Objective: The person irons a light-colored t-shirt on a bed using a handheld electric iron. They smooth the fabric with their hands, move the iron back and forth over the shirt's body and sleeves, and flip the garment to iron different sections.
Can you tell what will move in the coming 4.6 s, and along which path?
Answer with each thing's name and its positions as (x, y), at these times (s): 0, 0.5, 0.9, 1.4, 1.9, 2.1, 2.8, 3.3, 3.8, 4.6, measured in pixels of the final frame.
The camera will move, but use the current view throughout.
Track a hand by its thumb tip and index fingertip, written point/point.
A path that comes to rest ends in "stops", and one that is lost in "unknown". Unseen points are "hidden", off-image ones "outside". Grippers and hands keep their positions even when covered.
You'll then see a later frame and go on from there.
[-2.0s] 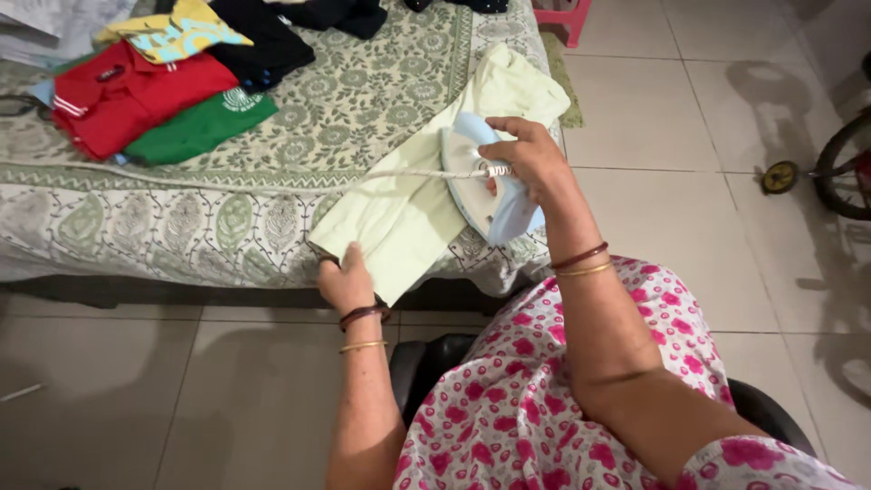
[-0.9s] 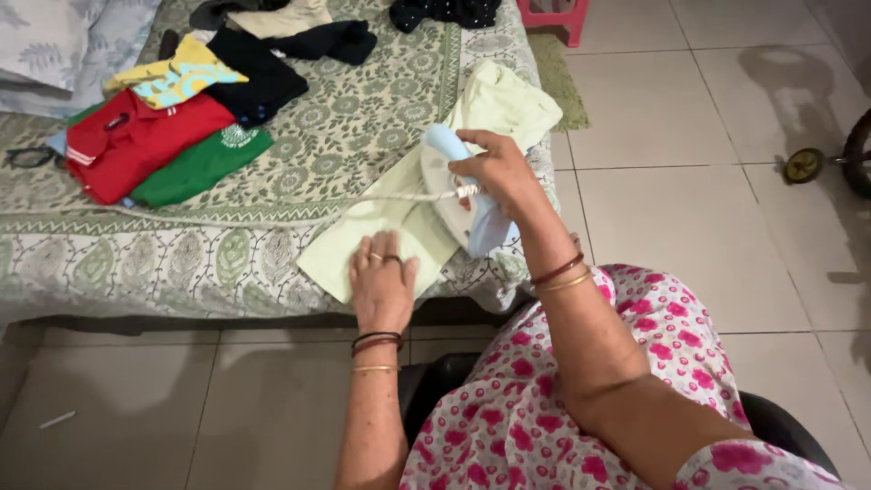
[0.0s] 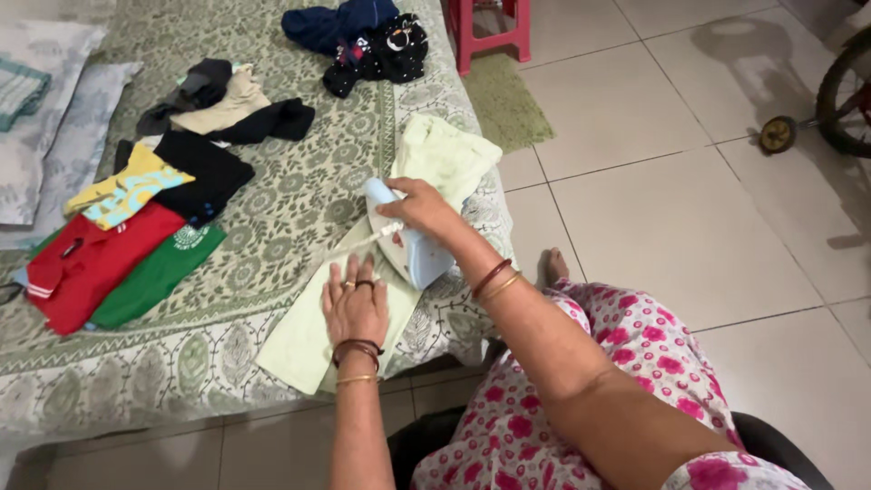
blue and white corded iron: (403, 237) (404, 240) (404, 228) (411, 232) (411, 234) (412, 230) (375, 162) (388, 149) (385, 153) (376, 172)
pale green t-shirt: (376, 259) (375, 253) (379, 252) (380, 251) (377, 254) (356, 265) (330, 288) (324, 282) (321, 290) (318, 295)
left hand: (380, 282)/(367, 256) (375, 278)/(360, 252) (382, 278)/(365, 254) (316, 313)/(254, 342) (284, 316)/(267, 328) (245, 325)/(224, 341) (425, 203)/(413, 192) (427, 205)/(411, 186) (418, 171)/(410, 160) (458, 252)/(462, 245)
right hand: (378, 211)/(381, 181) (377, 212)/(388, 181) (380, 203)/(387, 174) (390, 210)/(397, 182) (394, 212)/(400, 180) (395, 204)/(397, 173) (348, 131)/(351, 94) (364, 120)/(368, 86) (363, 124)/(366, 90) (358, 140)/(353, 117)

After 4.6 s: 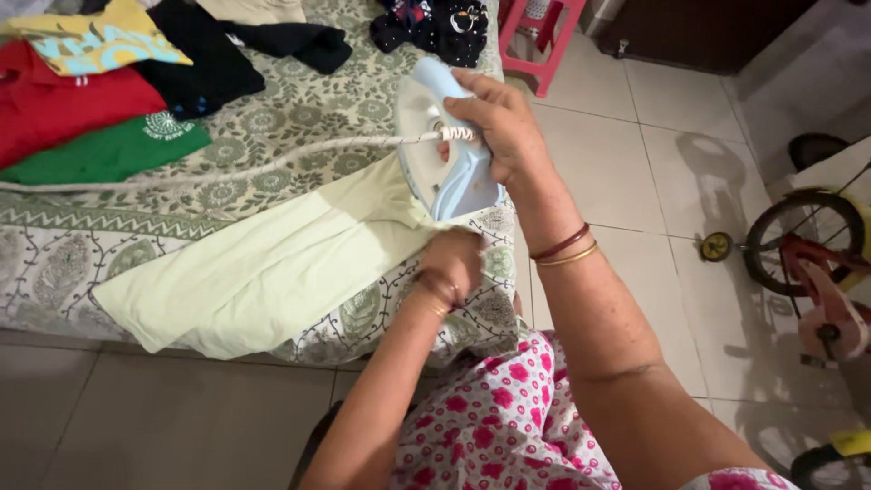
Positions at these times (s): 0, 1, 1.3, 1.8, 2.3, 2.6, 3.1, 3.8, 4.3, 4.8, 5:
blue and white corded iron: (446, 143) (410, 196) (428, 196) (408, 183) (419, 223) (476, 202) (432, 197) (456, 182) (469, 171) (453, 195) (458, 195)
left hand: (473, 252)/(477, 247) (369, 217)/(359, 200) (368, 220)/(356, 196) (378, 226)/(373, 208) (382, 224)/(373, 199) (378, 221)/(370, 200) (378, 222)/(369, 203) (378, 226)/(369, 202) (401, 224)/(407, 201) (411, 237)/(412, 227) (412, 238)/(410, 226)
right hand: (449, 102)/(442, 73) (395, 166)/(409, 137) (393, 167)/(425, 139) (397, 143)/(407, 124) (406, 185)/(427, 160) (468, 165)/(485, 147) (420, 159)/(437, 146) (449, 141)/(458, 131) (465, 134)/(481, 115) (445, 169)/(446, 137) (446, 170)/(452, 146)

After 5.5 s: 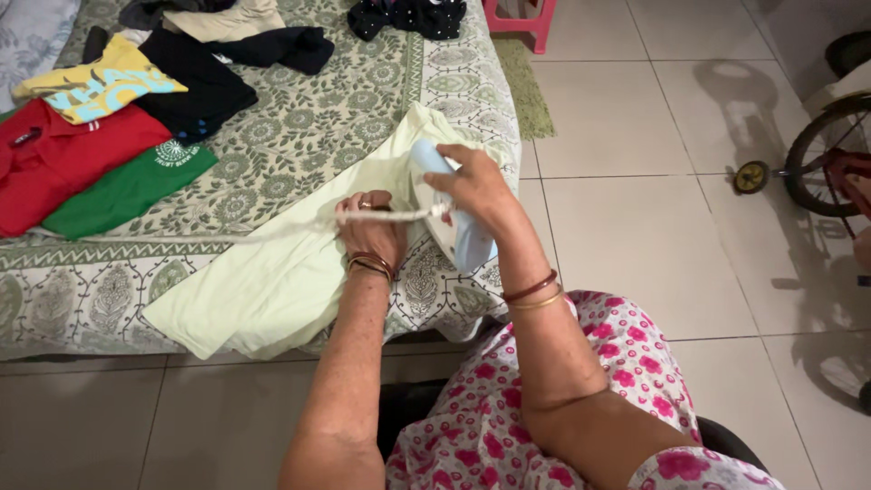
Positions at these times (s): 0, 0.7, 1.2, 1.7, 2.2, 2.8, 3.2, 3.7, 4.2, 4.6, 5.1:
blue and white corded iron: (449, 207) (450, 199) (459, 190) (426, 177) (392, 220) (330, 262) (321, 276) (309, 289) (305, 288) (325, 279) (255, 309)
pale green t-shirt: (316, 245) (319, 244) (325, 249) (334, 244) (328, 252) (323, 240) (329, 231) (349, 222) (345, 227) (332, 242) (345, 229)
left hand: (390, 207)/(389, 199) (394, 213)/(395, 206) (395, 213)/(394, 202) (294, 240)/(283, 236) (227, 282)/(186, 275) (197, 302)/(196, 311) (190, 282)/(171, 293) (184, 303)/(199, 305) (208, 310)/(195, 322) (222, 304)/(210, 312) (103, 371)/(100, 366)
right hand: (429, 183)/(436, 154) (430, 172)/(442, 137) (436, 160)/(453, 123) (411, 143)/(411, 127) (371, 191)/(365, 167) (313, 238)/(303, 211) (307, 257)/(288, 227) (295, 280)/(268, 253) (284, 276)/(267, 243) (303, 258)/(294, 228) (230, 293)/(215, 267)

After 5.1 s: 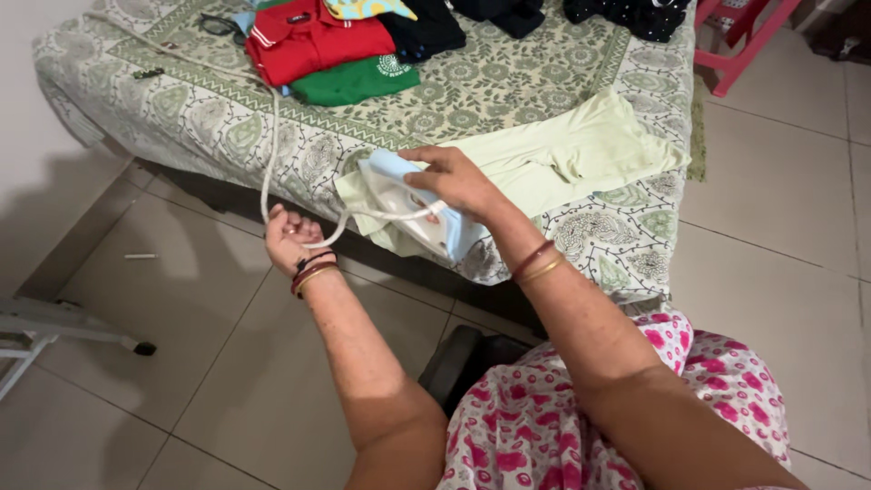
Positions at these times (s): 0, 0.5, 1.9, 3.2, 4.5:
blue and white corded iron: (418, 204) (468, 201) (564, 191) (534, 230) (560, 174)
pale green t-shirt: (504, 170) (504, 170) (499, 176) (510, 158) (483, 182)
left hand: (279, 213)/(277, 209) (287, 223)/(295, 204) (428, 197)/(416, 171) (442, 191)/(431, 187) (361, 200)/(357, 193)
right hand: (409, 181)/(401, 157) (459, 168)/(458, 143) (568, 150)/(569, 133) (539, 196)/(529, 176) (580, 131)/(577, 114)

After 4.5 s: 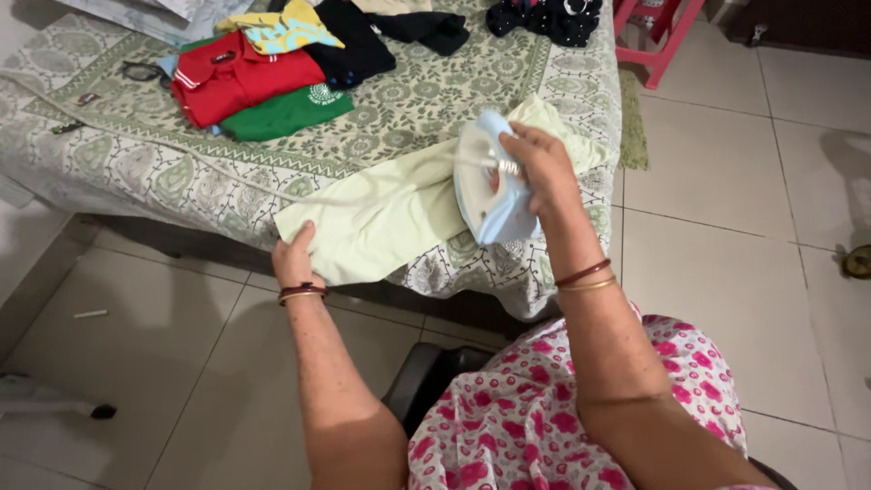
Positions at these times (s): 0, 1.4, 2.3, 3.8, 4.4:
blue and white corded iron: (493, 180) (560, 61) (500, 165) (490, 190) (485, 217)
pale green t-shirt: (425, 193) (499, 145) (522, 150) (527, 167) (503, 170)
left hand: (311, 223)/(307, 216) (581, 137)/(574, 107) (457, 198)/(449, 193) (447, 215)/(416, 170) (407, 194)/(389, 174)
right hand: (503, 138)/(502, 122) (572, 19)/outside (502, 134)/(492, 117) (486, 156)/(480, 139) (476, 191)/(470, 166)

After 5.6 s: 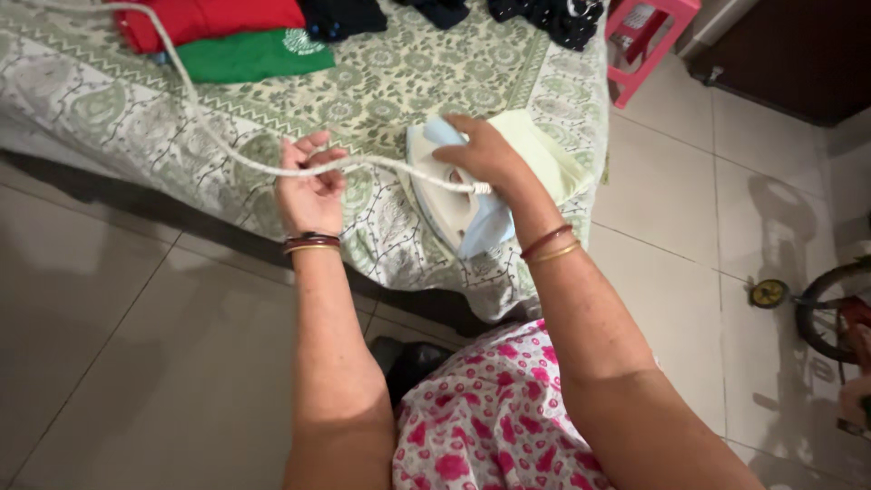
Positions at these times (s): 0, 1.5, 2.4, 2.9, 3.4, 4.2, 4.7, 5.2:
blue and white corded iron: (457, 188) (462, 204) (475, 181) (482, 180) (543, 164) (541, 173) (514, 189) (475, 198)
pale green t-shirt: (510, 170) (510, 170) (496, 170) (496, 174) (486, 168) (485, 171) (478, 170) (500, 169)
left hand: (278, 145)/(316, 141) (288, 178)/(284, 162) (413, 169)/(396, 157) (414, 167)/(385, 139) (400, 166)/(387, 133) (420, 168)/(403, 144) (422, 168)/(413, 146) (418, 166)/(406, 140)
right hand: (437, 154)/(443, 118) (447, 185)/(440, 138) (464, 149)/(470, 113) (470, 145)/(479, 110) (530, 132)/(540, 101) (529, 132)/(545, 112) (505, 158)/(528, 118) (466, 166)/(484, 127)

